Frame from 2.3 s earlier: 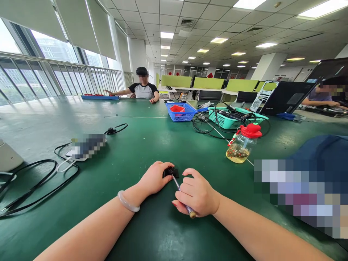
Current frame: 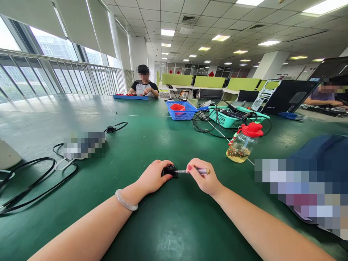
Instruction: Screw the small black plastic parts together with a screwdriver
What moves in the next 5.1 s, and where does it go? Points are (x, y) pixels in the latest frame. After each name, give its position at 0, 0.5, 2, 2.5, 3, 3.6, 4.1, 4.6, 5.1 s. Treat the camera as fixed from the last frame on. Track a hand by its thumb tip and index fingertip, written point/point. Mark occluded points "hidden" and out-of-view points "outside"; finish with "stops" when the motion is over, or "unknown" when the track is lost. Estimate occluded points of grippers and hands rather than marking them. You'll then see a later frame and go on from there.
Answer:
screwdriver with clear handle: (194, 171) (192, 174) (192, 174) (191, 167) (187, 182) (193, 167) (193, 155) (187, 158) (183, 168)
black plastic housing: (170, 171) (170, 171) (169, 172) (169, 172) (170, 171) (167, 166) (168, 170) (164, 167) (162, 167)
left hand: (170, 175)/(174, 167) (170, 175)/(173, 165) (170, 177)/(174, 166) (170, 177)/(174, 165) (171, 177)/(172, 164) (167, 167)/(171, 158) (162, 165)/(166, 163) (165, 169)/(168, 165) (167, 171)/(167, 161)
right hand: (189, 165)/(188, 175) (186, 171)/(185, 177) (186, 168)/(188, 180) (187, 160)/(188, 173) (180, 179)/(181, 186) (190, 165)/(187, 171) (191, 155)/(187, 154) (186, 160)/(182, 157) (182, 168)/(176, 169)

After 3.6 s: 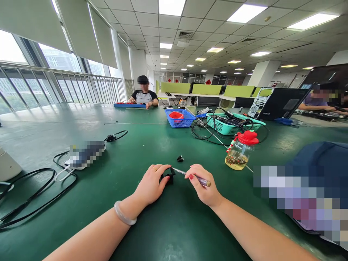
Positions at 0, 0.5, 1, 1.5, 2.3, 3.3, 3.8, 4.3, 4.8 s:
screwdriver with clear handle: (192, 177) (192, 164) (187, 166) (183, 177) (194, 177) stops
black plastic housing: (167, 175) (168, 179) (164, 177) (162, 176) (162, 177) (84, 194) (75, 192) (66, 190) (68, 190)
left hand: (167, 176)/(171, 167) (163, 175)/(166, 172) (165, 178)/(168, 174) (167, 180)/(167, 170) (162, 179)/(169, 176) (84, 196)/(93, 193) unknown
right hand: (189, 174)/(186, 181) (190, 164)/(187, 163) (185, 168)/(181, 165) (182, 177)/(176, 178) (195, 159)/(194, 175) (196, 158)/(194, 174) (196, 159)/(194, 173) (196, 159)/(194, 174) (193, 160)/(193, 175)

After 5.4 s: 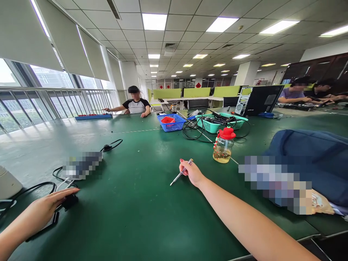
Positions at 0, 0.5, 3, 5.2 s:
left hand: (62, 199)/(78, 191) (57, 201)/(74, 193) (53, 210)/(80, 194) unknown

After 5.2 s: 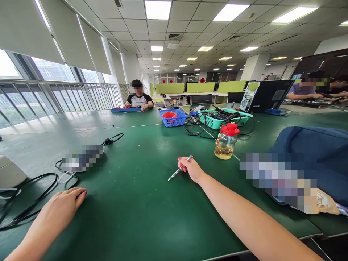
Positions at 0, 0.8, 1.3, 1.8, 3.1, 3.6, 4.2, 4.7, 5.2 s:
screwdriver with clear handle: (180, 168) (180, 168) (180, 169) (180, 169) (175, 173) (169, 186) (173, 182) (173, 184) (174, 186)
black plastic housing: hidden (78, 197) (78, 200) hidden (162, 169) stops
right hand: (177, 157)/(180, 168) (177, 157)/(180, 169) (177, 158)/(180, 169) (178, 158)/(180, 169) (170, 174)/(170, 177) (163, 185)/(166, 187) (168, 180)/(169, 183) (170, 183)/(168, 184) (171, 183)/(171, 188)

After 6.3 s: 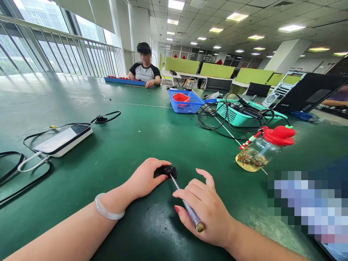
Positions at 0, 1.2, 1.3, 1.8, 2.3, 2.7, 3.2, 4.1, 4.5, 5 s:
screwdriver with clear handle: (186, 204) (184, 204) (184, 202) (184, 200) (183, 203) (179, 203) (178, 206) (176, 207) (174, 208) (180, 204)
right hand: (181, 203)/(176, 199) (178, 201)/(177, 201) (177, 201)/(176, 200) (183, 198)/(176, 195) (187, 210)/(173, 210) (183, 211)/(169, 214) (173, 216)/(172, 217) (175, 221)/(172, 223) (173, 231)/(171, 226) (181, 209)/(177, 215)

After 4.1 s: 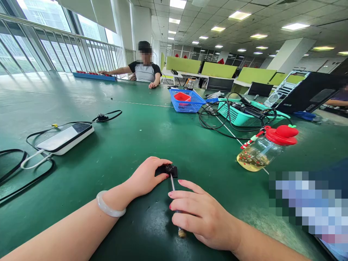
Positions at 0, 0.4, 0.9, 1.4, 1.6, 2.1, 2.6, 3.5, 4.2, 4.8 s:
screwdriver with clear handle: (177, 205) (175, 206) (181, 202) (186, 198) (189, 198) (187, 197) (183, 198) (180, 197) (183, 194) (184, 193)
right hand: (176, 219)/(173, 221) (174, 229)/(172, 224) (182, 207)/(178, 213) (193, 201)/(184, 207) (197, 204)/(186, 210) (193, 205)/(184, 211) (190, 206)/(178, 209) (187, 206)/(173, 205) (188, 198)/(179, 199) (190, 196)/(180, 198)

